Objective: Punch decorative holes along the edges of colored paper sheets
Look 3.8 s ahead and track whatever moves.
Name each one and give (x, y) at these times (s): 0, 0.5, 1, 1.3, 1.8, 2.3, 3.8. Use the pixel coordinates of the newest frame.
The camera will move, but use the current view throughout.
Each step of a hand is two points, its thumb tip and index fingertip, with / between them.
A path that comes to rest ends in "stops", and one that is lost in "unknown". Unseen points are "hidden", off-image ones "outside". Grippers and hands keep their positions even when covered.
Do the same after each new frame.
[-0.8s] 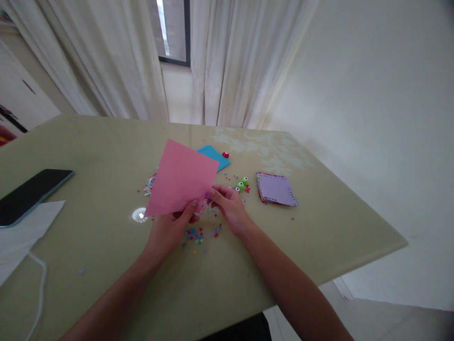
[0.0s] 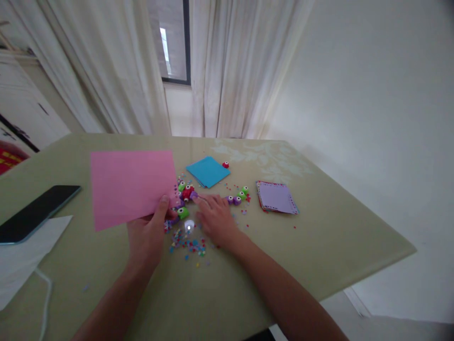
pink paper sheet: (133, 187) (160, 189) (177, 191) (182, 193) (190, 196) (184, 192) (187, 194)
green hole punch: (183, 213) (206, 206) (211, 205) (214, 206) (211, 208) hidden (213, 207)
left hand: (170, 197)/(170, 208) (185, 205)/(187, 221) (195, 209)/(192, 224) (196, 210)/(194, 224) (196, 210)/(195, 220) (197, 211)/(195, 220) (202, 213)/(198, 227)
right hand: (200, 213)/(194, 202) (202, 212)/(200, 201) (199, 215)/(208, 203) (199, 215)/(203, 208) (198, 220)/(203, 209) unknown

